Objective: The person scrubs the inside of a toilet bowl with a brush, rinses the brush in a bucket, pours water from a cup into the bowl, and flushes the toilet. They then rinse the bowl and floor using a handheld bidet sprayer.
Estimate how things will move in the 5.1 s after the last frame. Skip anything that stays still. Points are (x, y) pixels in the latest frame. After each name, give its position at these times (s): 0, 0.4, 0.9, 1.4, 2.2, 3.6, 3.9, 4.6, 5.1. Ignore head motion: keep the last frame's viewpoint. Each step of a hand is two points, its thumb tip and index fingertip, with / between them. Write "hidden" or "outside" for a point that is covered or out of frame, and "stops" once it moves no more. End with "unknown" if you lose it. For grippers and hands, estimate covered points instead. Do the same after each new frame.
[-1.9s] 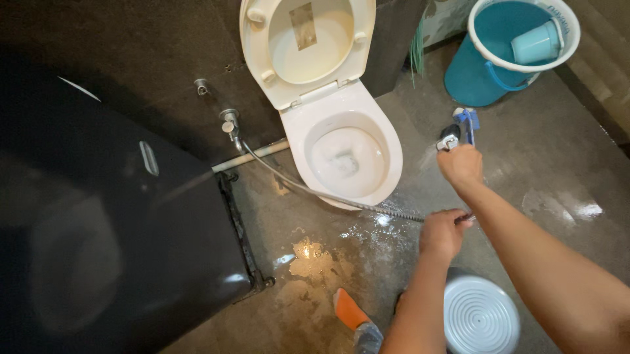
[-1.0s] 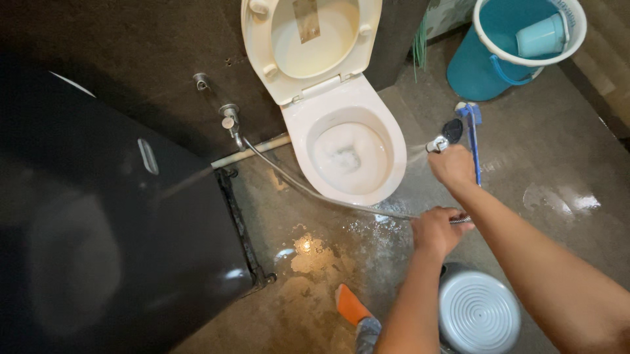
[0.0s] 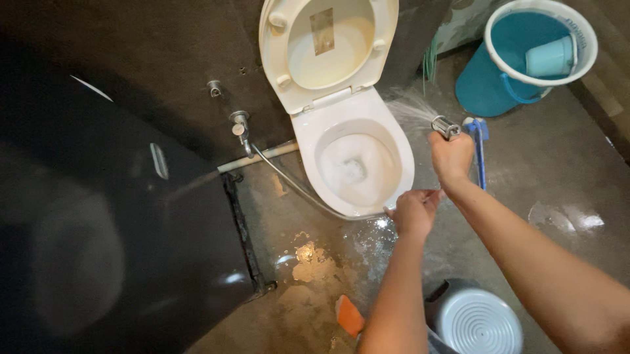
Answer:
chrome handheld bidet sprayer: (446, 129) (444, 110) (431, 101) (426, 112) (416, 93) (419, 56) (426, 65) (412, 56) (428, 19)
left hand: (440, 195)/(434, 197) (436, 181)/(430, 181) (432, 174)/(428, 171) (403, 162)/(370, 145) (397, 159)/(370, 139) (393, 151)/(353, 135) (397, 136)/(354, 121) (356, 131)/(385, 121) (345, 138)/(376, 125)
right hand: (436, 134)/(436, 143) (431, 116)/(432, 125) (423, 106)/(427, 114) (420, 114)/(425, 118) (409, 101)/(415, 104) (409, 65)/(413, 72) (416, 71)/(418, 76) (403, 66)/(408, 72) (419, 39)/(421, 45)

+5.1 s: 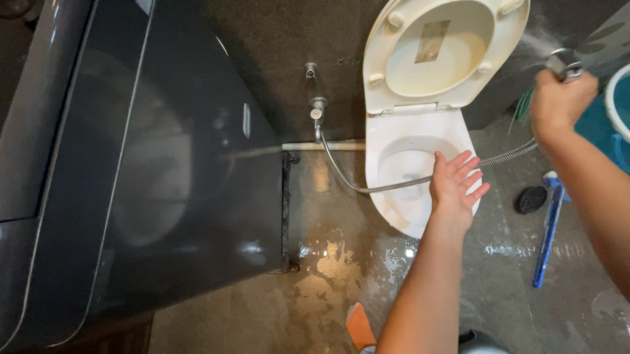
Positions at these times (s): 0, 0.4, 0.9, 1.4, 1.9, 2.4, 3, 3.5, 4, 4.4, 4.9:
chrome handheld bidet sprayer: (565, 66) (570, 65) (565, 69) (543, 67) (571, 50) (586, 31) (566, 67) (588, 62) (576, 73) (546, 70) (522, 72)
left hand: (437, 155)/(470, 153) (434, 157)/(463, 155) (493, 162)/(452, 138) (503, 169)/(465, 136) (504, 168)/(467, 137) (503, 171)/(466, 140) (509, 175)/(472, 141) (518, 163)/(482, 127) (525, 158)/(490, 117) (522, 158)/(489, 117) (510, 156)/(474, 119)
right hand: (546, 83)/(546, 89) (546, 84)/(547, 89) (549, 85)/(550, 90) (543, 79)/(546, 85) (553, 70)/(555, 77) (562, 48)/(566, 55) (552, 74)/(553, 85) (567, 65)/(566, 83) (559, 71)/(557, 90) (534, 71)/(540, 81) (507, 77)/(513, 86)

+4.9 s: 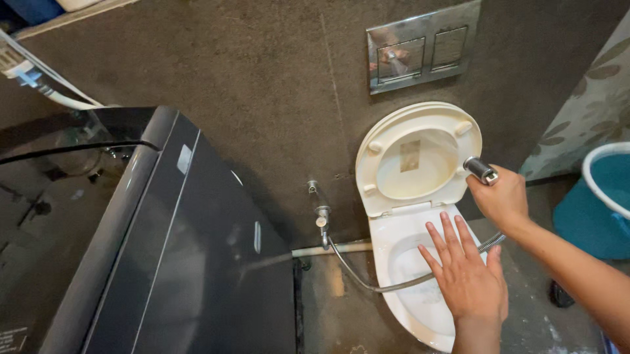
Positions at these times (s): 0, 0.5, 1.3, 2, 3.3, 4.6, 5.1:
chrome handheld bidet sprayer: (481, 172) (454, 175) (455, 178) (457, 177) (521, 230) (551, 275) (563, 272)
left hand: (496, 247)/(452, 218) (479, 246)/(433, 219) (463, 251)/(419, 227) (461, 252)/(418, 229) (482, 276)/(442, 249) (491, 313)/(456, 280) (491, 314)/(455, 281)
right hand: (471, 177)/(479, 183) (445, 183)/(452, 182) (449, 183)/(458, 186) (450, 184)/(459, 186) (514, 238)/(527, 245) (548, 286)/(561, 294) (556, 279)/(568, 287)

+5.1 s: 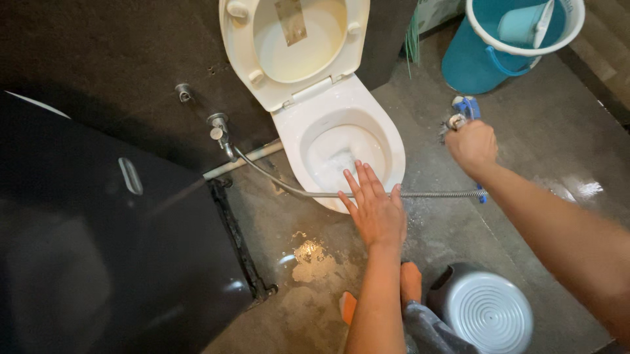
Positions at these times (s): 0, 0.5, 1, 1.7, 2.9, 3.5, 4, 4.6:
chrome handheld bidet sprayer: (457, 123) (452, 118) (434, 145) (454, 120) (423, 147) (434, 158) (432, 150) (427, 145)
left hand: (398, 185)/(363, 165) (397, 186)/(362, 165) (397, 188)/(362, 168) (392, 188)/(357, 167) (392, 189)/(359, 168) (416, 179)/(392, 150) (402, 184)/(376, 158) (393, 185)/(366, 159)
right hand: (452, 132)/(461, 135) (449, 126)/(455, 132) (436, 154)/(447, 156) (448, 126)/(453, 132) (422, 154)/(429, 157) (429, 160)/(440, 166) (427, 154)/(434, 159) (423, 153)/(427, 152)

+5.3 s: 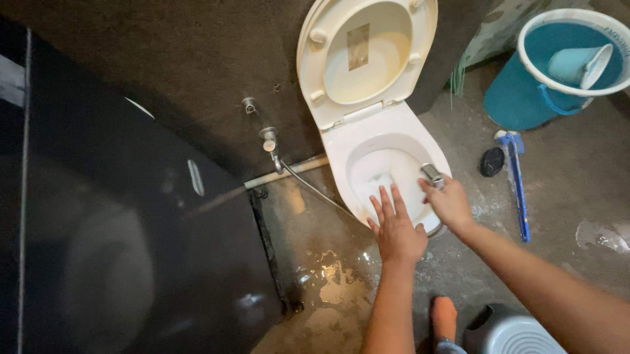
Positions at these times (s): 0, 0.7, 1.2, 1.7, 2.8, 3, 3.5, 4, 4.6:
chrome handheld bidet sprayer: (433, 177) (344, 133) (297, 107) (293, 96) (248, 101) (247, 106) (254, 110) stops
left hand: (421, 226)/(391, 186) (339, 168)/(331, 146) (286, 116)/(262, 104) (282, 104)/(263, 101) (248, 129)/(251, 129) (247, 128)/(249, 128) (249, 128)/(252, 128) (252, 122)/(243, 124) (323, 123)/(299, 104)
right hand: (422, 182)/(425, 184) (323, 136)/(325, 135) (277, 105)/(279, 101) (267, 91)/(272, 91) (233, 108)/(231, 102) (235, 112)/(231, 104) (238, 118)/(240, 106) (255, 118)/(254, 96) (330, 132)/(341, 95)

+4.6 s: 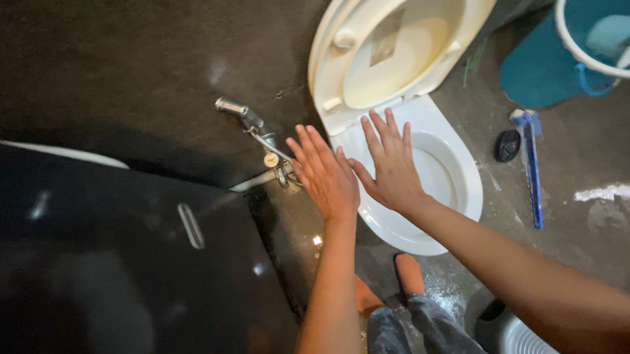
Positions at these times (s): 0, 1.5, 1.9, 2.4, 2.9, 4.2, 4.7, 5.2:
light blue plastic mug: (612, 37) (612, 37) (612, 37) (612, 37) (612, 37) outside outside outside
left hand: (339, 148)/(307, 126) outside outside outside outside outside (627, 5)/(598, 7) (605, 41)/(588, 29)
right hand: (350, 163)/(365, 116) outside outside outside outside outside outside outside

